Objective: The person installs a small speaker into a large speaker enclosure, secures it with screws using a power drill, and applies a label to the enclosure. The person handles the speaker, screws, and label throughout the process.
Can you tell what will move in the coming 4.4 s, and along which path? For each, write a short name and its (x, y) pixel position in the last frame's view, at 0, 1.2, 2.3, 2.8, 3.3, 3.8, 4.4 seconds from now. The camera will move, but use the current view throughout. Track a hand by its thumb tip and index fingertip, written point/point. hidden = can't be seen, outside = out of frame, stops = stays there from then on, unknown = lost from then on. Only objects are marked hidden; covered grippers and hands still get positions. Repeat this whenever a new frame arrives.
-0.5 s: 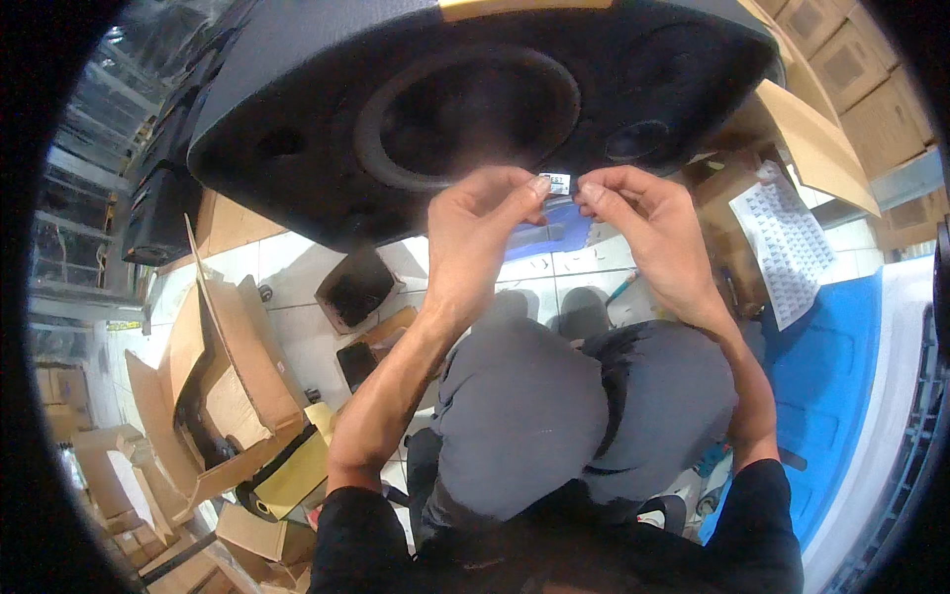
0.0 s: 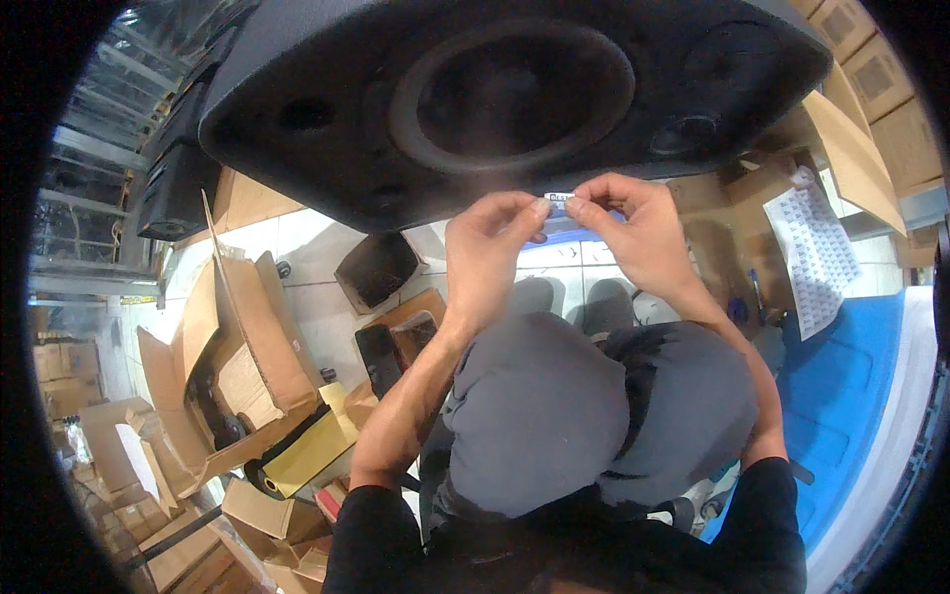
small silver logo label: (558, 198) (519, 179) stops
left hand: (537, 207)/(536, 205) (508, 186)/(491, 198) (507, 184)/(489, 198) (507, 182)/(493, 197) (501, 185)/(482, 197) stops
right hand: (572, 203)/(571, 206) (531, 185)/(532, 186) (532, 186)/(532, 185) (536, 183)/(544, 183) (538, 180)/(554, 186) (535, 184)/(565, 193) (533, 184)/(568, 193)

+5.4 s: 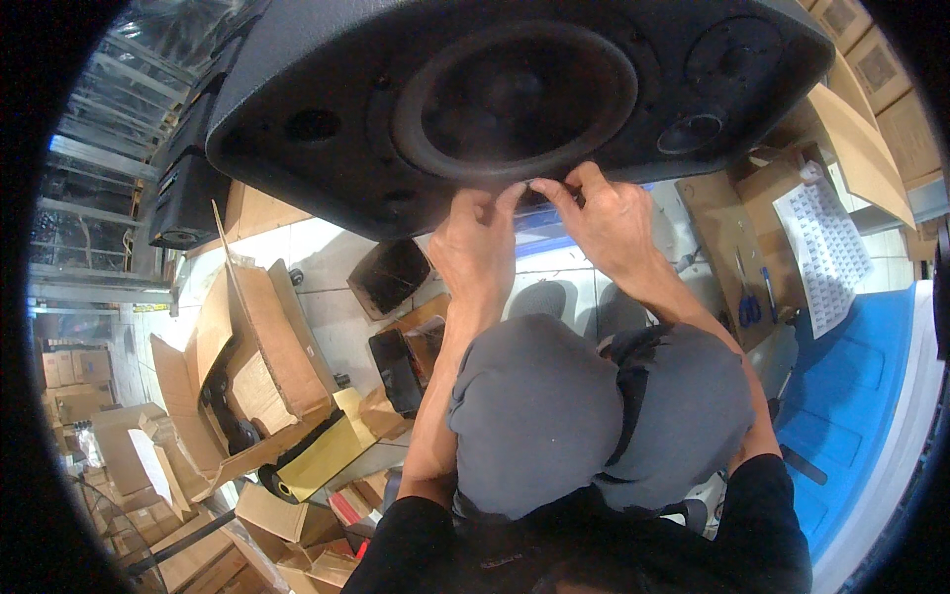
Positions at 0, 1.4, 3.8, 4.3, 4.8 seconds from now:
left hand: (508, 188)/(485, 206) (478, 276)/(484, 296) (592, 424)/(572, 343) (586, 423)/(567, 338) (547, 421)/(545, 343)
right hand: (543, 185)/(576, 194) outside unknown

